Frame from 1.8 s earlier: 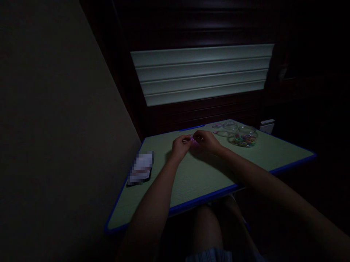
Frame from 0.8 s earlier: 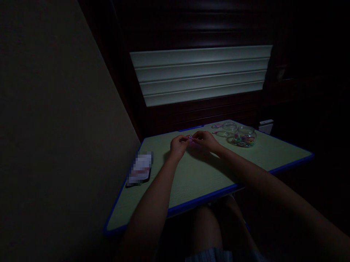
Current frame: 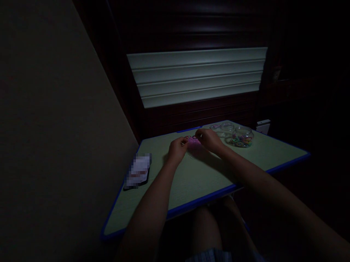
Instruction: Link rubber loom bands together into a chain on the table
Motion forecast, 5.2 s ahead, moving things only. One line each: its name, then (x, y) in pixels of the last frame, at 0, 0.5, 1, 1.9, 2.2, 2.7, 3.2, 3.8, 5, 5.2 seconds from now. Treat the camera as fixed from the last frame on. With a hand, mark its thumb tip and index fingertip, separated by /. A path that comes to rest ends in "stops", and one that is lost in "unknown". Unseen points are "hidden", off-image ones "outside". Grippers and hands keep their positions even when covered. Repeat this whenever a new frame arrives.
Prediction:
right hand: (198, 136)/(196, 137) (229, 122)/(227, 122) (243, 121)/(241, 123) (212, 130)/(209, 131) (207, 137)/(203, 137) (198, 138)/(195, 136) (196, 135)/(195, 136) (195, 138)/(193, 138) (189, 136)/(190, 137) (188, 137)/(188, 138)

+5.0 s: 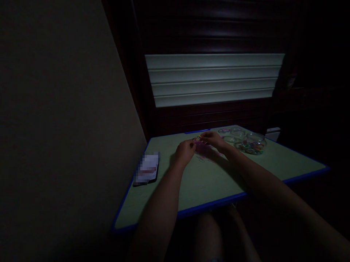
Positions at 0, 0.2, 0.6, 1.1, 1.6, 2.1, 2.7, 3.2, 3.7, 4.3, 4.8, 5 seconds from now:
left hand: (196, 145)/(196, 145) (196, 144)/(197, 144) (194, 142)/(194, 143) (194, 141)/(195, 142) (194, 140)/(193, 140) (192, 139)/(191, 141) (194, 143)/(195, 143) (194, 144)/(196, 143) (194, 143)/(196, 141) (197, 142)/(196, 141) (194, 139)/(193, 139) (193, 139)/(192, 139)

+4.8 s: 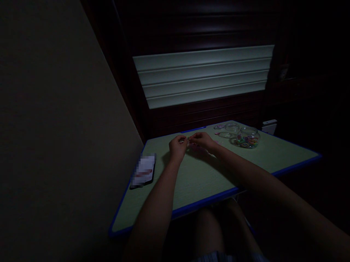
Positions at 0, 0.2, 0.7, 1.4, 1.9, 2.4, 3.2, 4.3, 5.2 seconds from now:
small yellow loom band piece: (188, 138) (188, 138) (191, 136) (189, 139) (190, 139) (190, 136) (190, 136) (196, 134) hidden
right hand: (190, 140)/(190, 141) (190, 140)/(190, 141) (191, 137)/(190, 136) (191, 141)/(190, 140) (192, 139)/(191, 139) (191, 136)/(192, 139) (190, 133)/(191, 140) (199, 132)/(198, 132) (248, 120)/(247, 120)

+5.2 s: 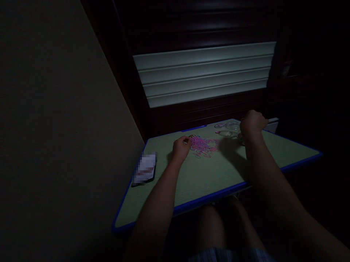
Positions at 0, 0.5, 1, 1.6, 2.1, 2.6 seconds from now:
right hand: (248, 119)/(248, 118) (252, 118)/(249, 117) (224, 122)/(221, 123) (205, 136)/(202, 135) (198, 137)/(196, 135) (202, 138)/(200, 138)

